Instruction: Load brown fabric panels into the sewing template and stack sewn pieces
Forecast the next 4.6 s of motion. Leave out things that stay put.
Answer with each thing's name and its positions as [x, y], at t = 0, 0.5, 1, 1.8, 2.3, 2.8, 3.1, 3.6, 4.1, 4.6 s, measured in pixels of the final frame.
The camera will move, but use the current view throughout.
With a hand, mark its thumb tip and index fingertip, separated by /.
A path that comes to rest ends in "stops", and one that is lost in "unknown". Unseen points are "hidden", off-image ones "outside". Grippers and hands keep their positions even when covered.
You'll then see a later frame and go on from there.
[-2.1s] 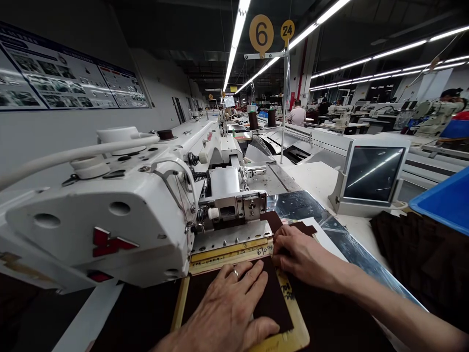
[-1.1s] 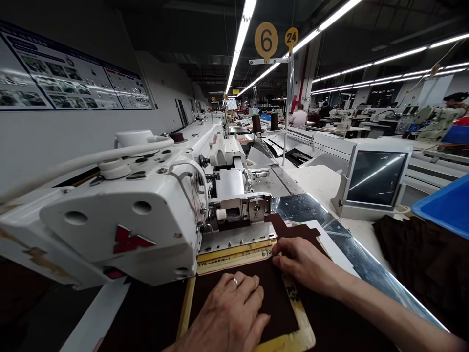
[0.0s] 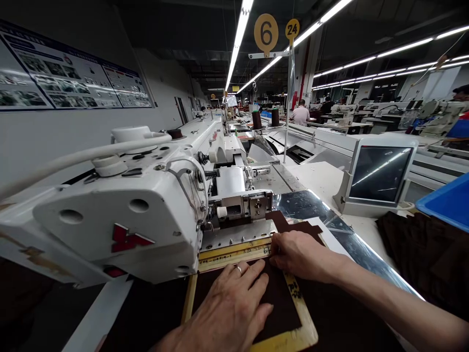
brown fabric panel with white label: [273, 298] [274, 295] [277, 297] [268, 315] [257, 309] [254, 314] [255, 313] [254, 315] [248, 315] [238, 317]
left hand: [270, 306]/[273, 282] [276, 309]/[276, 279] [291, 322]/[282, 272] outside/[269, 292] [251, 345]/[254, 295] outside/[249, 286] outside/[251, 287] outside/[251, 289] outside/[245, 291] outside/[235, 294]
right hand: [277, 260]/[278, 258] [276, 256]/[282, 256] [289, 256]/[281, 259] [284, 276]/[270, 262] [268, 309]/[267, 274] [269, 308]/[268, 274] [270, 306]/[268, 274] [269, 309]/[267, 276] [264, 307]/[261, 277] [254, 307]/[255, 282]

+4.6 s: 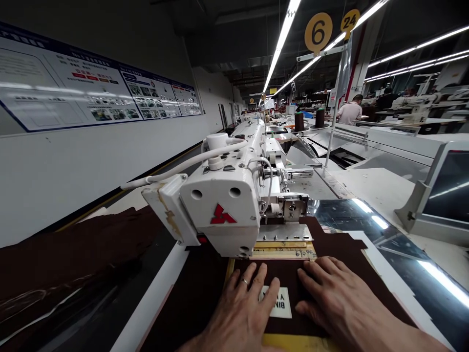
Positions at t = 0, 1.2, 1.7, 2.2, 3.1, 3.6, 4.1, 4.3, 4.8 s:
brown fabric panel with white label: [282, 301] [237, 294] [226, 295] [212, 298] [199, 310] [198, 310] [201, 305] [201, 303] [203, 297]
left hand: outside/[279, 281] outside/[269, 280] outside/[260, 280] outside/[249, 280] [244, 320]/[252, 271] [239, 329]/[250, 277] [232, 320]/[248, 283] [233, 317]/[250, 284] [233, 316]/[251, 276]
right hand: [298, 298]/[298, 276] [263, 300]/[267, 281] [255, 295]/[258, 285] [246, 307]/[245, 294] [262, 333]/[247, 319] [244, 345]/[251, 338] outside/[246, 334] outside/[247, 334] outside/[246, 331]

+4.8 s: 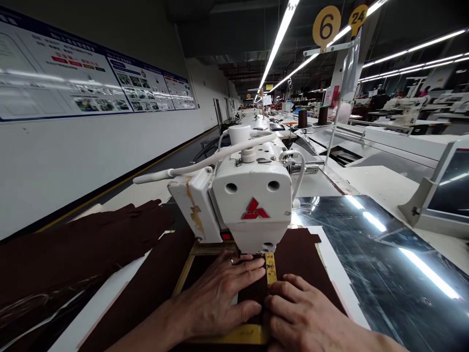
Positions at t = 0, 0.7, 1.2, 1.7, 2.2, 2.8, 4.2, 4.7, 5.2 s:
brown fabric panel with white label: [224, 293] [224, 288] [222, 278] [226, 271] [233, 263] [237, 269] [299, 253] [295, 256] outside
left hand: [256, 311]/[269, 271] [246, 316]/[263, 296] [246, 313]/[264, 290] [251, 291]/[264, 271] [252, 279]/[263, 256] [229, 273]/[237, 260] unknown
right hand: [260, 349]/[270, 325] [264, 339]/[276, 324] [271, 319]/[269, 304] [291, 312]/[282, 299] [293, 306]/[285, 297] [290, 314]/[287, 306] [387, 237]/[374, 242] [383, 273]/[386, 286] unknown

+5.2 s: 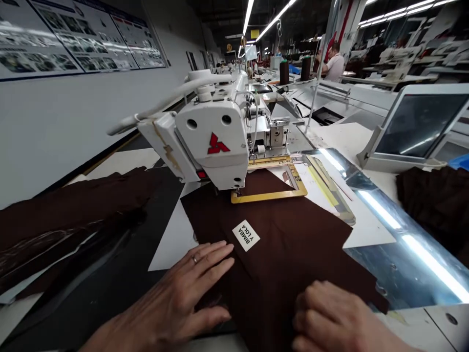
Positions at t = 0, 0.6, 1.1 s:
brown fabric panel with white label: [267, 249] [264, 250] [253, 268]
left hand: [220, 299]/[235, 261] [232, 325]/[245, 271] [223, 282]/[233, 295]

